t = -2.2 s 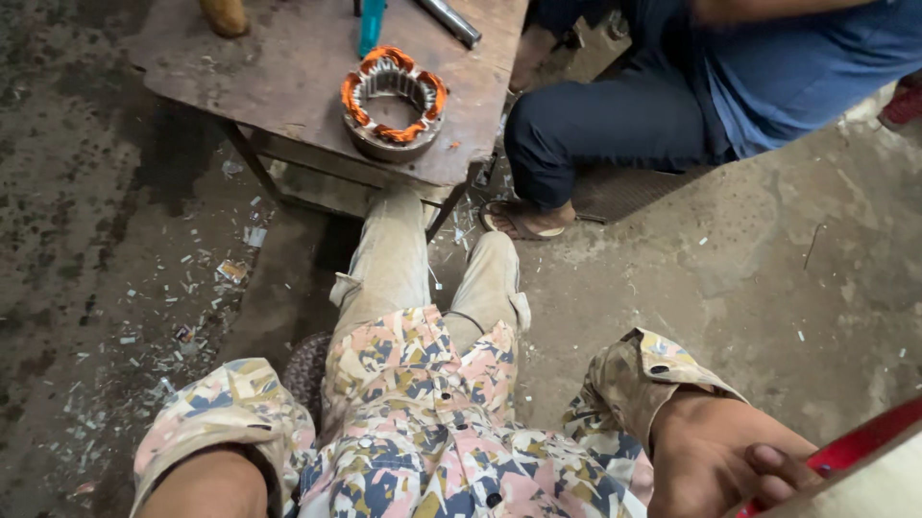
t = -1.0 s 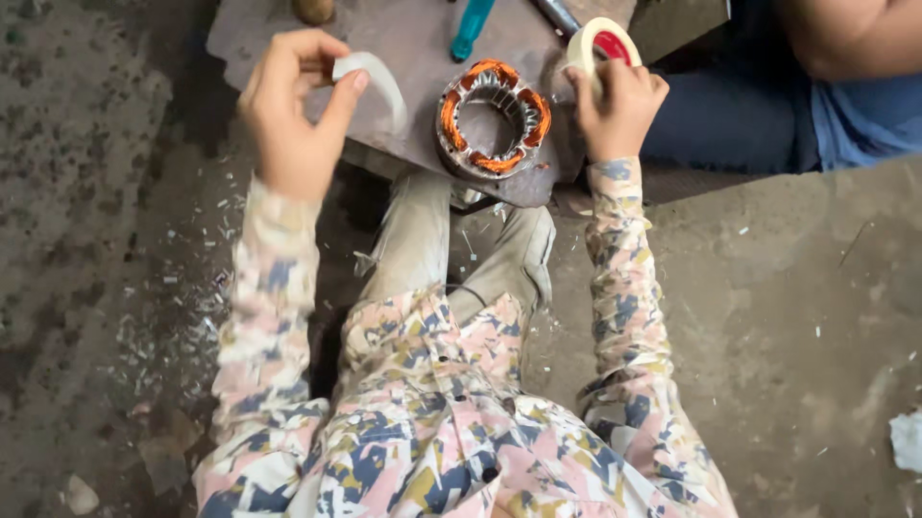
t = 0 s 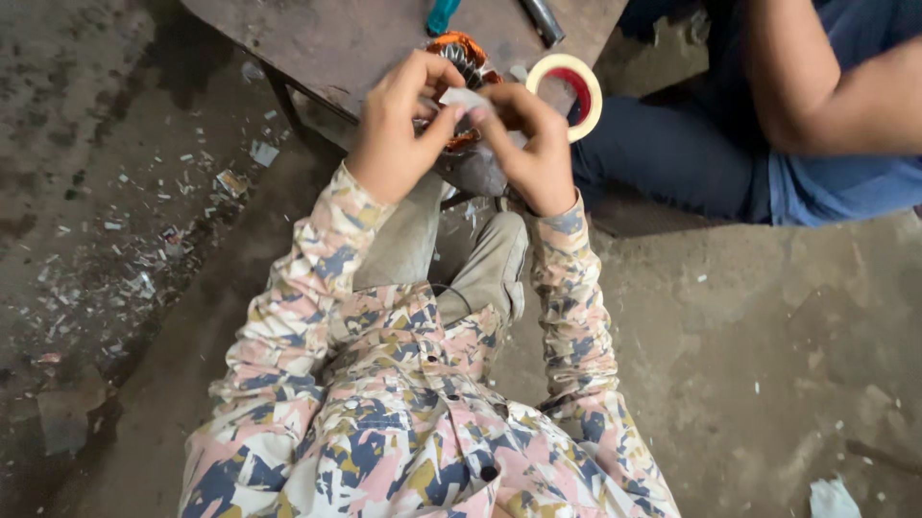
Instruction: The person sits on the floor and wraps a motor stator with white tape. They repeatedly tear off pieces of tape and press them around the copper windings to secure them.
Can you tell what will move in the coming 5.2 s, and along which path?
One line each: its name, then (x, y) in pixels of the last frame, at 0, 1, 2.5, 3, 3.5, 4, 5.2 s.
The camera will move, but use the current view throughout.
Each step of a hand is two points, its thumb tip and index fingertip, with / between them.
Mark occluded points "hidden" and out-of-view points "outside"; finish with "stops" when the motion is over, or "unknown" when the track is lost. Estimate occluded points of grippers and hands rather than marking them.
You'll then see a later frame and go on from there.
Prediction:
motor stator with copper windings: (461, 89) (461, 89) (446, 102) (448, 111) (447, 106) (461, 108) (459, 102)
strip of white tape: (465, 99) (454, 49) (464, 49) (473, 67) (454, 53) (482, 69) (480, 53)
left hand: (463, 106)/(452, 78) (440, 52)/(428, 45) (454, 52)/(454, 43) (453, 69)/(452, 64) (447, 61)/(472, 42) (474, 69)/(488, 59) (442, 51)/(460, 36)
right hand: (481, 118)/(487, 101) (473, 54)/(486, 50) (473, 65)/(470, 47) (476, 76)/(480, 63) (478, 49)/(480, 61) (487, 67)/(495, 52) (506, 83)/(515, 75)

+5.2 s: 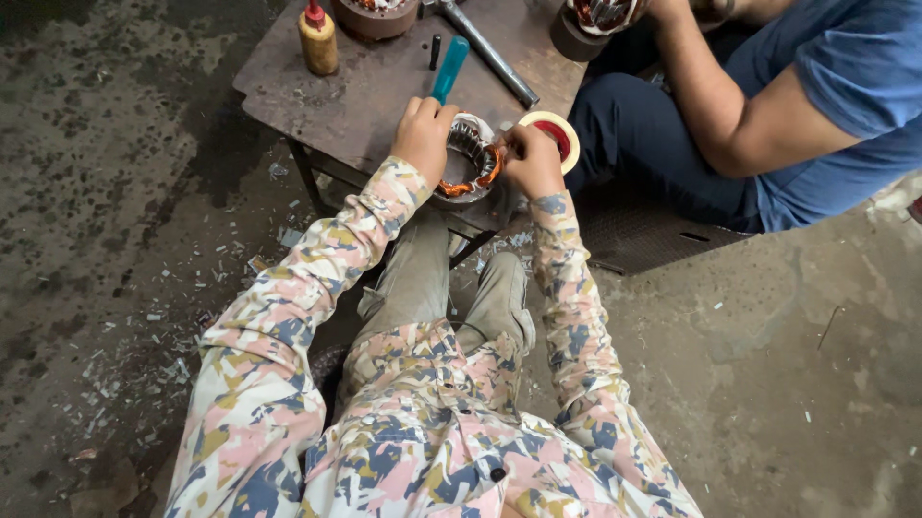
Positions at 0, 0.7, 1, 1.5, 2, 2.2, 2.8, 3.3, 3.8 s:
strip of white tape: (474, 124) (471, 121) (491, 135) (487, 130) (482, 126) (480, 124) (475, 117) (471, 111) hidden
left hand: (443, 125)/(456, 112) (449, 126)/(454, 122) (472, 135)/(476, 122) (471, 134)/(469, 126) (465, 126)/(463, 122) (461, 111)/(461, 107) (460, 111)/(459, 104) (475, 97)/(468, 94) (474, 110)/(472, 107)
right hand: (500, 145)/(506, 138) (479, 127)/(485, 108) (484, 140)/(488, 131) (485, 144)/(490, 141) (478, 143)/(483, 123) (472, 124)/(470, 110) (467, 117)/(470, 114) (459, 87)/(465, 98) (482, 121)/(485, 112)

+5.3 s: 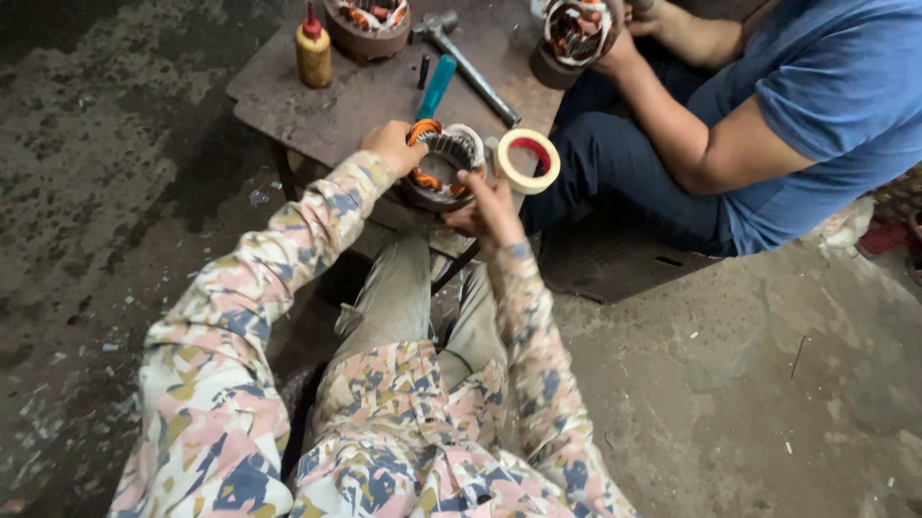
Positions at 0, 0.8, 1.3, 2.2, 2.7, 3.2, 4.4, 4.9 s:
masking tape roll with red core: (527, 160) (534, 181) (510, 285) outside (793, 481) (686, 387) (513, 150) (513, 150)
strip of white tape: (468, 140) (464, 170) stops
left hand: (431, 145)/(418, 137) (444, 167)/(444, 127) (459, 270)/(464, 257) outside unknown
right hand: (466, 176)/(481, 171) (521, 207)/(527, 193) (500, 343)/(512, 317) outside unknown

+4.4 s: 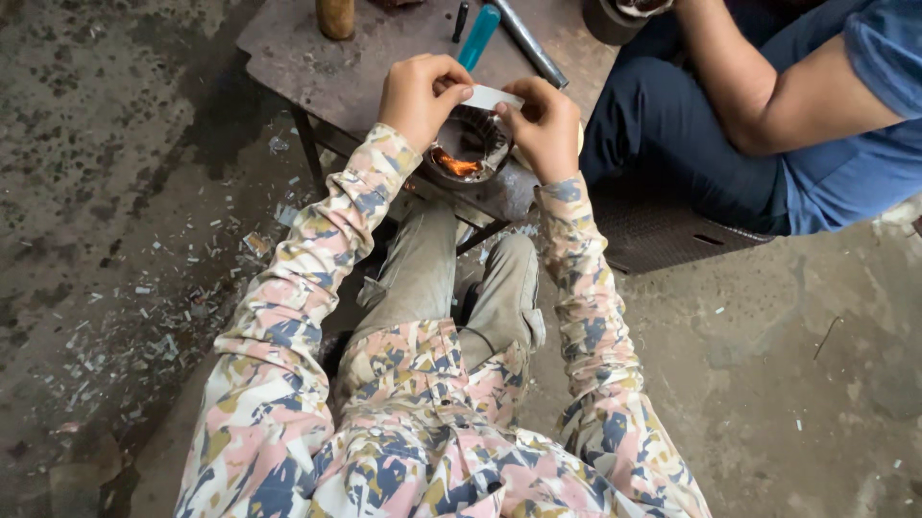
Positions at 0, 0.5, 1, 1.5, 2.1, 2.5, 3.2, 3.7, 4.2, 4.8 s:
strip of white tape: (490, 98) (478, 93) (480, 95) (476, 94) hidden hidden hidden (472, 82) stops
left hand: (471, 87)/(467, 80) (473, 92)/(457, 82) (475, 93)/(459, 83) (479, 97)/(463, 75) (475, 92)/(472, 89) (476, 81)/(476, 79) (477, 95)/(476, 95) (479, 85)/(478, 75) (489, 73)/(492, 69) (460, 84)/(473, 62)
right hand: (501, 107)/(509, 93) (492, 102)/(503, 99) (491, 101)/(505, 103) (487, 107)/(501, 93) (479, 104)/(492, 103) (480, 88)/(491, 100) (481, 113)/(488, 99) (480, 90)/(484, 82) (484, 78)/(483, 88) (505, 93)/(511, 82)

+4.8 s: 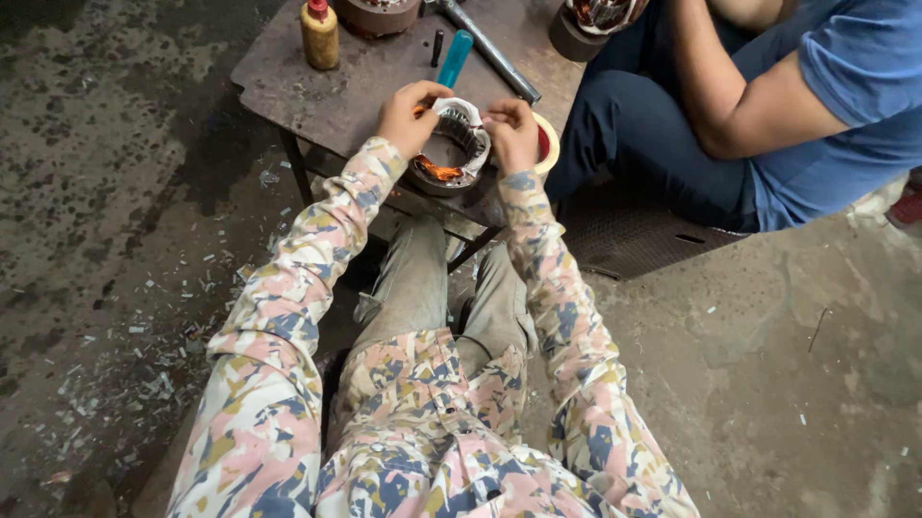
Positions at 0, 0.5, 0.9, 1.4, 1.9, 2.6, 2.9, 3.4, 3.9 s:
left hand: (442, 106)/(452, 85) (434, 105)/(437, 102) (447, 105)/(445, 106) (454, 119)/(455, 113) (447, 119)/(443, 119) (435, 114)/(434, 113) (438, 103)/(439, 102) (451, 96)/(455, 96) (462, 91)/(453, 95)
right hand: (484, 112)/(489, 102) (471, 122)/(479, 125) (472, 111)/(480, 114) (468, 124)/(476, 125) (469, 124)/(483, 122) (464, 118)/(475, 116) (461, 111)/(462, 102) (459, 104)/(465, 100) (461, 99)/(474, 103)

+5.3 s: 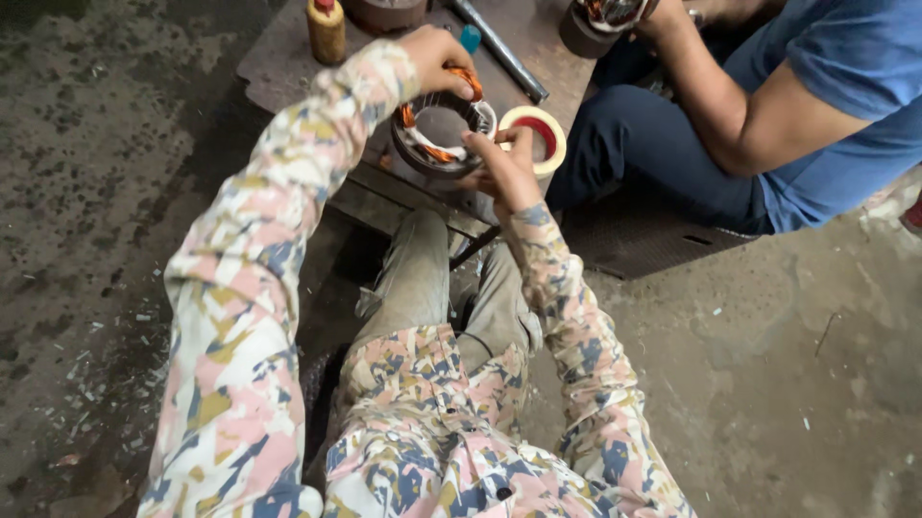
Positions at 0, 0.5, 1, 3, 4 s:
motor stator with copper windings: (444, 127) (447, 150) stops
masking tape roll with red core: (530, 141) (528, 142) (557, 171) (719, 342) (547, 141)
strip of white tape: (422, 145) (459, 171) hidden (458, 170) (458, 170)
strip of white tape: (486, 118) (480, 146) hidden (518, 179) hidden
left hand: (471, 97)/(478, 82) (455, 106)/(469, 99) (544, 145)/(546, 121) outside (465, 122)/(466, 83)
right hand: (472, 139)/(495, 136) (520, 177)/(531, 157) (536, 184)/(550, 182) (726, 425)/(759, 388) (477, 130)/(473, 125)

